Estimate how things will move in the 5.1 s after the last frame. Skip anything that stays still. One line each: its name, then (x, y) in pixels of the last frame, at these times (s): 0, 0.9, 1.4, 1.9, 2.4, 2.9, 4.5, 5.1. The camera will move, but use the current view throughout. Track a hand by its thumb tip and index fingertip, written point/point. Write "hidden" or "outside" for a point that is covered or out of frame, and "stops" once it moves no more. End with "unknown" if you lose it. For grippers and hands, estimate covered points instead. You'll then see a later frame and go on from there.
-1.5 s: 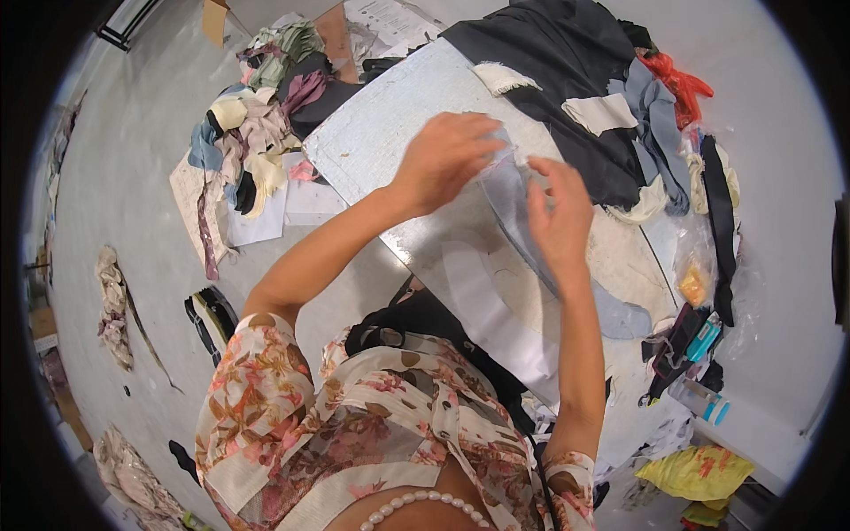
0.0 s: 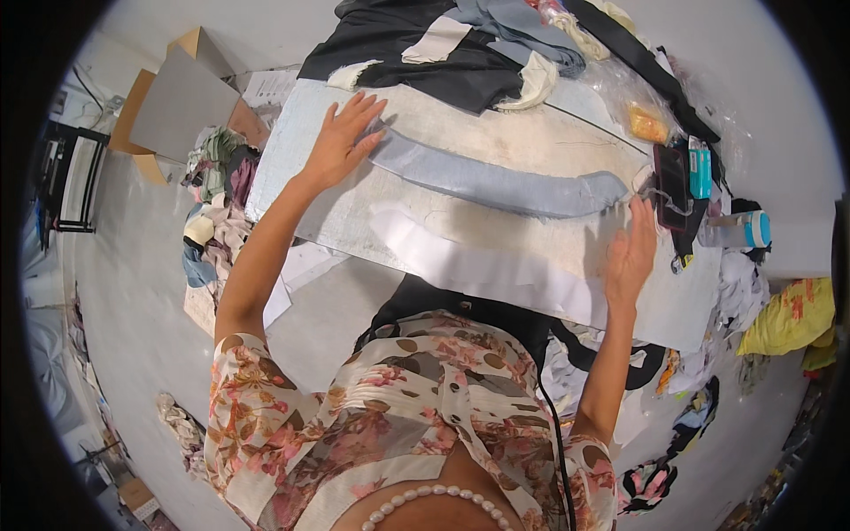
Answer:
thin pale pink tying string: (668, 202) (668, 202) (659, 196) (650, 204) (542, 173) (542, 113) (538, 157) (516, 156)
left hand: (380, 137)/(386, 105) (409, 153)/(427, 134) (503, 183)/(525, 170) (634, 205)/(625, 213) (554, 159)/(540, 167) (504, 82)/(507, 72) (518, 132)/(512, 116) (517, 106)/(504, 115)
right hand: (615, 230)/(631, 199) (632, 269)/(636, 263) (661, 200)/(666, 199) (654, 214)/(654, 214) (584, 173)/(585, 151) (580, 150)/(577, 159) (554, 223)/(562, 233) (479, 238)/(486, 244)

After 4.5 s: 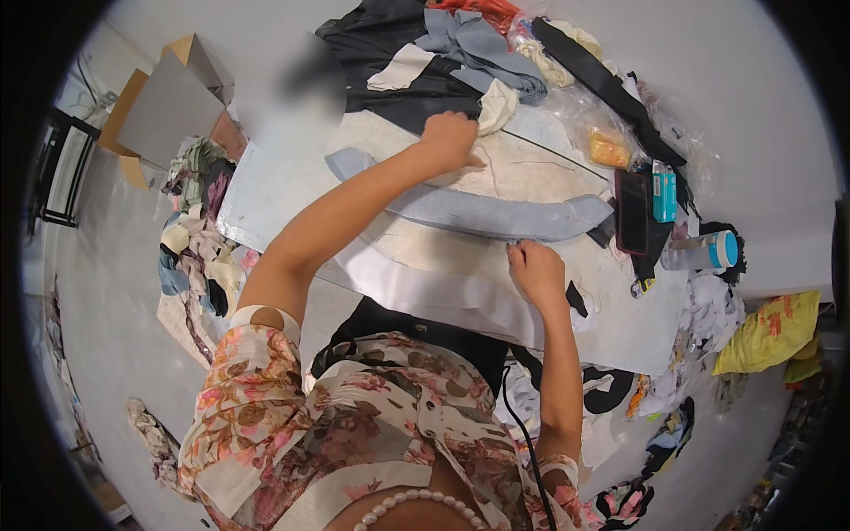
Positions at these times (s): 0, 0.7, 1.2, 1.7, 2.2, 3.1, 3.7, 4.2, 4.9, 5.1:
thin pale pink tying string: (494, 183) (470, 182) (480, 241) (493, 213) (493, 211) (501, 207) (483, 218) (495, 232) (495, 226) (493, 220)
left hand: (477, 159)/(472, 143) (476, 133)/(463, 142) (509, 150)/(509, 161) (500, 199)/(500, 204) (489, 212)/(490, 210) (487, 204)/(489, 202) (477, 199)/(468, 197) (492, 235)/(491, 230) (478, 240)/(486, 239) (477, 239)/(482, 233)
right hand: (509, 248)/(518, 258) (433, 262)/(440, 268) (496, 278)/(504, 285) (503, 201)/(512, 221) (507, 205)/(505, 224) (502, 212)/(500, 195) (497, 253)/(503, 260) (494, 244)/(494, 254) (499, 237)/(496, 235) (496, 235)/(493, 213)

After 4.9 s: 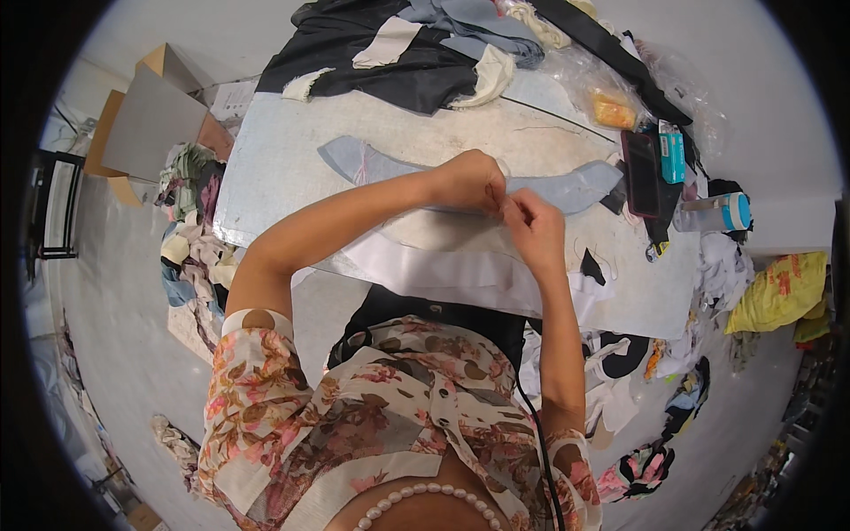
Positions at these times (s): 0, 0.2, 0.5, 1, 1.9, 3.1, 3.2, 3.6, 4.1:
bundle of light blue curved collar pieces: (521, 190) (521, 190) (521, 190) (521, 190) (521, 190) (521, 190) (521, 190) (467, 204) (480, 243)
thin pale pink tying string: (505, 198) (503, 192) (505, 204) (488, 206) (500, 187) (489, 194) (489, 194) (486, 202) (482, 209)
left hand: (488, 213)/(495, 212) (486, 212)/(491, 206) (493, 207)/(493, 203) (482, 199)/(482, 195) (488, 186)/(492, 183) (451, 188)/(466, 179) (430, 178)/(441, 160) (380, 188)/(387, 153) (349, 209)/(344, 175)
right hand: (509, 209)/(506, 206) (506, 207)/(502, 185) (514, 209)/(516, 205) (500, 220)/(504, 221) (507, 196)/(505, 186) (542, 203)/(544, 190) (569, 198)/(574, 179) (572, 198)/(561, 173) (570, 225)/(575, 201)

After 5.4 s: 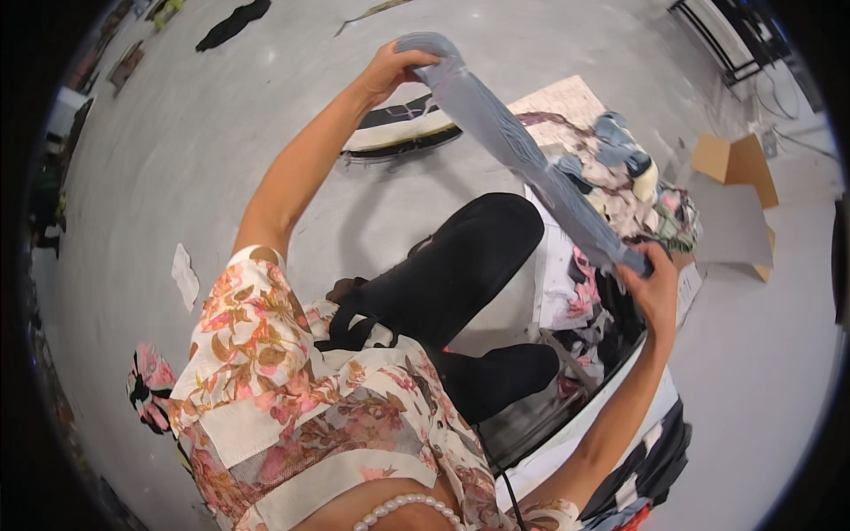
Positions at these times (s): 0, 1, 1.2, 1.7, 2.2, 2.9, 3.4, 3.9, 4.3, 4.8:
bundle of light blue curved collar pieces: (521, 153) (382, 129) (384, 132) (475, 108) stops
thin pale pink tying string: (541, 177) (394, 140) (396, 143) (393, 140) hidden hidden hidden hidden hidden hidden
left hand: (432, 63)/(439, 54) (299, 150)/(293, 153) (302, 153)/(294, 157) (273, 175)/(252, 167) (320, 227)/(308, 211) (476, 111)/(480, 97) (565, 362)/(590, 380) (523, 424)/(540, 442) (522, 431)/(547, 441) (522, 430)/(552, 442)
right hand: (620, 271)/(633, 258) (466, 100)/(464, 93) (465, 99)/(460, 90) (514, 164)/(518, 155) (532, 338)/(536, 334) (518, 428)/(527, 428) (489, 514)/(499, 521) (448, 489)/(475, 499) (525, 529)/outside (590, 501)/(604, 515)

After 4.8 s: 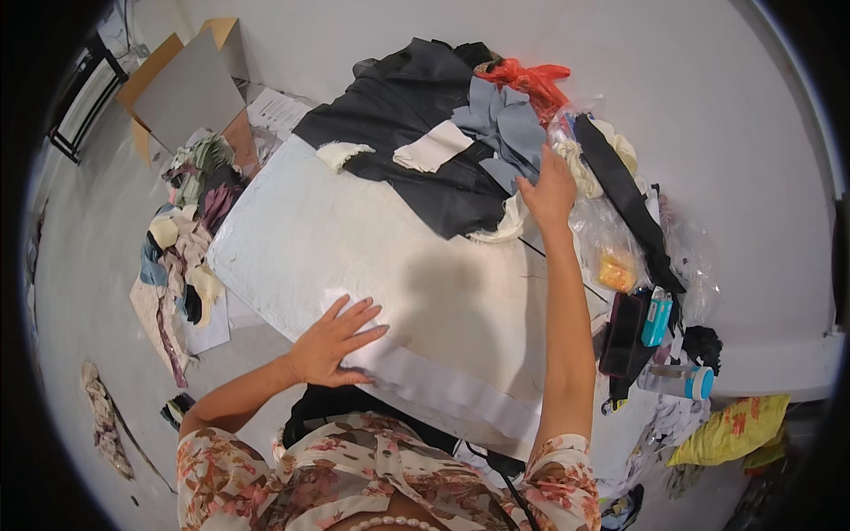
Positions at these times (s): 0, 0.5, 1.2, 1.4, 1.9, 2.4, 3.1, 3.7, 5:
stack of irregular blue-grey fabric pieces: (507, 126) (516, 128) (531, 131) (546, 121) (623, 139) (593, 169) (474, 273) (467, 252) (489, 240)
left hand: (369, 382)/(385, 330) (368, 377)/(381, 338) (532, 127)/(536, 156) (542, 74)/(549, 107) outside/(649, 3) (700, 45)/(709, 69) (398, 193)/(402, 183) (369, 189)/(343, 159) (405, 190)/(407, 187)
right hand: (522, 179)/(545, 147) (546, 163)/(558, 146) (559, 129)/(558, 117) (569, 124)/(562, 99) (650, 112)/(666, 73) (589, 201)/(571, 137) (543, 332)/(539, 309) (591, 257)/(596, 238) (577, 274)/(580, 276)

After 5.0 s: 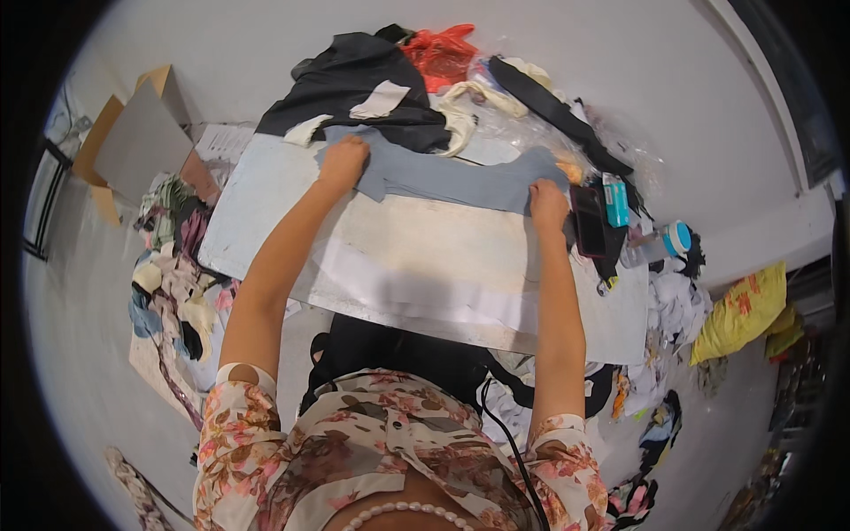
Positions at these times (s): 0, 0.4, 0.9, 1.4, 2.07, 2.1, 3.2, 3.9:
single blue-grey curved collar piece: hidden hidden hidden (413, 156) (464, 261) (464, 264) (431, 259) (431, 259)
left hand: (362, 157)/(363, 154) (351, 151)/(353, 151) (353, 122)/(352, 120) (388, 127)/(390, 126) (364, 241)/(365, 230) (360, 238)/(362, 227) (388, 292)/(395, 260) (389, 307)/(391, 268)
right hand: (531, 188)/(535, 189) (530, 192)/(534, 196) (551, 185)/(555, 179) (440, 161)/(440, 155) (543, 276)/(549, 267) (542, 277)/(547, 267) (560, 300)/(566, 291) (509, 294)/(515, 263)

